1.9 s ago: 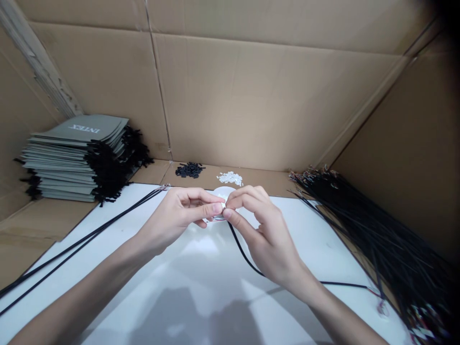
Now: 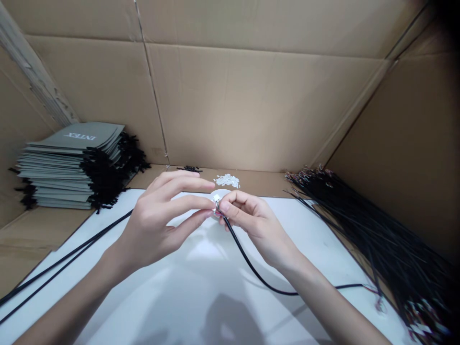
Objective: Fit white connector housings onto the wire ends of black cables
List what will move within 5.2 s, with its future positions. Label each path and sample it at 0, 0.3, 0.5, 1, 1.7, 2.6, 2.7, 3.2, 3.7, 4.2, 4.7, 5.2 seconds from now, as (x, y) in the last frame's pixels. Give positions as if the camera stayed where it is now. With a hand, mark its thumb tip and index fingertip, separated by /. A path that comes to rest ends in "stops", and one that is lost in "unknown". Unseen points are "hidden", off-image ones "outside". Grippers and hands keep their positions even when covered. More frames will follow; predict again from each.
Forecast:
black cable with wire ends: (272, 287) (271, 288) (270, 284) (270, 287) (269, 283) (269, 298) (269, 296) (269, 293) (268, 301) (266, 300) (265, 293) (265, 280)
white connector housing: (214, 209) (213, 207) (213, 207) (213, 205) (213, 202) (218, 218) (219, 219) (219, 217) (218, 216) (216, 217) (216, 216) hidden
left hand: (206, 208)/(214, 209) (207, 206)/(213, 207) (205, 207)/(209, 208) (202, 204)/(210, 209) (212, 206)/(214, 204) (221, 217)/(208, 207) (221, 217)/(209, 207) (220, 215)/(209, 205) (221, 218)/(206, 206) (223, 224)/(201, 206) (222, 218)/(194, 205) (212, 194)/(211, 193)
right hand: (220, 201)/(222, 216) (220, 199)/(222, 214) (218, 201)/(221, 214) (210, 218)/(210, 220) (214, 211)/(214, 221) (218, 233)/(230, 244) (218, 234)/(231, 244) (219, 231)/(234, 241) (221, 230)/(229, 239) (215, 225)/(224, 234) (218, 218)/(220, 234) (224, 201)/(228, 214)

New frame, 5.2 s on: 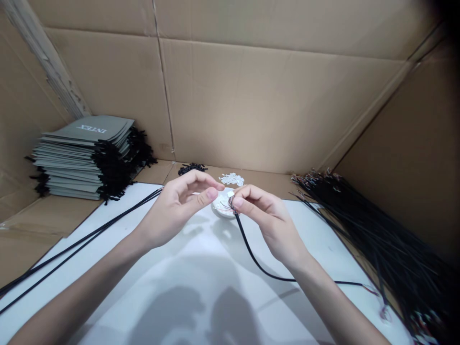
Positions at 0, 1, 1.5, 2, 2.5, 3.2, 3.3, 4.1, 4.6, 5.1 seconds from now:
black cable with wire ends: (273, 276) (272, 273) (272, 272) (272, 276) (262, 260) (317, 266) (303, 255) (294, 237) (305, 232) (303, 230)
left hand: (223, 190)/(220, 189) (216, 193)/(215, 203) (211, 192)/(211, 201) (213, 192)/(211, 200) (212, 190)/(210, 195) (215, 208)/(211, 218) (215, 210)/(209, 221) (212, 206)/(209, 214) (223, 208)/(216, 215) (213, 194)/(212, 196)
right hand: (234, 197)/(237, 211) (230, 201)/(232, 209) (223, 203)/(218, 214) (223, 207)/(219, 219) (221, 213)/(223, 221) (211, 236)/(212, 226) (208, 241)/(211, 231) (209, 227)/(215, 225) (227, 205)/(230, 208) (222, 210)/(225, 216)

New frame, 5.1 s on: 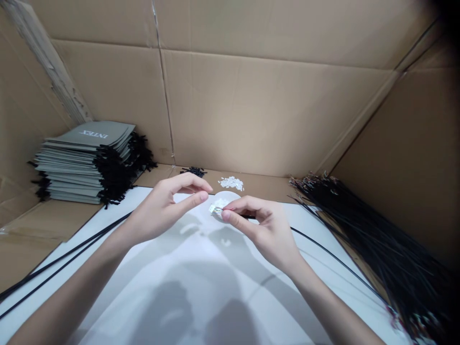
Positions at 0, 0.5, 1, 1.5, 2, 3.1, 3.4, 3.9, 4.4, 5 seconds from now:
black cable with wire ends: (299, 232) (296, 232) (309, 257) (334, 282) (345, 289) (345, 289) (342, 286) (322, 278) (306, 268) (332, 282)
white connector housing: (213, 208) (217, 207) (222, 205) (221, 208) (224, 213) (226, 217) (225, 219) (224, 214) stops
left hand: (212, 197)/(212, 200) (220, 209)/(218, 216) (222, 204)/(220, 209) (225, 207)/(223, 210) (227, 211)/(225, 217) (227, 215)/(227, 221) (227, 218)/(227, 220) (225, 213)/(224, 215) (233, 221)/(230, 223) (226, 211)/(224, 214)
right hand: (222, 213)/(224, 219) (217, 220)/(220, 228) (225, 208)/(228, 217) (237, 213)/(236, 220) (240, 217)/(238, 226) (245, 219)/(242, 230) (242, 218)/(240, 230) (237, 213)/(231, 221) (241, 214)/(232, 224) (234, 213)/(233, 218)

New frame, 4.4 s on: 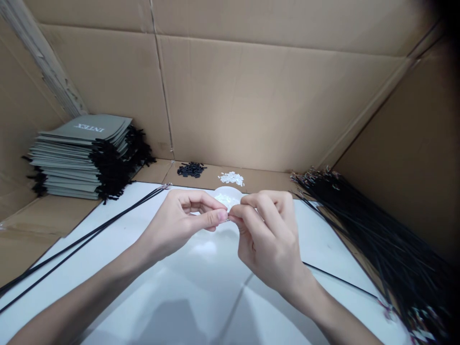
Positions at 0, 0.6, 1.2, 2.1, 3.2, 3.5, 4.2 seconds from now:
black cable with wire ends: (309, 265) (337, 281) (315, 269) (325, 273) (320, 274) (327, 277) (277, 282)
white connector housing: (224, 209) (224, 207) (224, 205) (225, 202) (226, 207) (220, 196) (220, 194)
left hand: (233, 217)/(230, 219) (226, 207)/(224, 210) (230, 214)/(229, 216) (227, 203)/(227, 202) (228, 207)/(227, 207) (221, 194)/(223, 198) (222, 195)/(221, 205)
right hand: (241, 210)/(231, 220) (234, 209)/(233, 214) (241, 209)/(234, 220) (237, 205)/(241, 194) (238, 207)/(251, 217) (223, 207)/(226, 199) (225, 201)/(223, 201)

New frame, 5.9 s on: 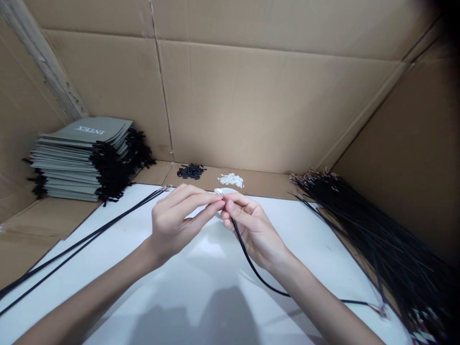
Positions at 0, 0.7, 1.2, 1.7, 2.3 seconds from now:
black cable with wire ends: (276, 291) (279, 290) (277, 289) (272, 268) (276, 273)
white connector housing: (218, 193) (222, 192) (221, 192) (220, 199) (218, 203)
left hand: (219, 202)/(223, 204) (215, 197)/(221, 201) (215, 196)/(221, 200) (218, 197)/(213, 188) (216, 203)/(219, 202)

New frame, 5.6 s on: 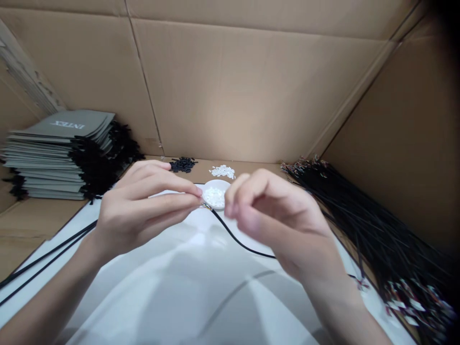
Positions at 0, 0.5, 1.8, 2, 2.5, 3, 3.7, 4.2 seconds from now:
black cable with wire ends: (264, 255) (260, 267) (301, 259) (310, 263) (335, 272) (330, 267) (325, 267) (320, 267)
left hand: (194, 207)/(199, 211) (182, 203)/(193, 203) (200, 201)/(204, 206) (204, 202)/(205, 205) (207, 204)/(205, 209) (208, 202)/(204, 210) stops

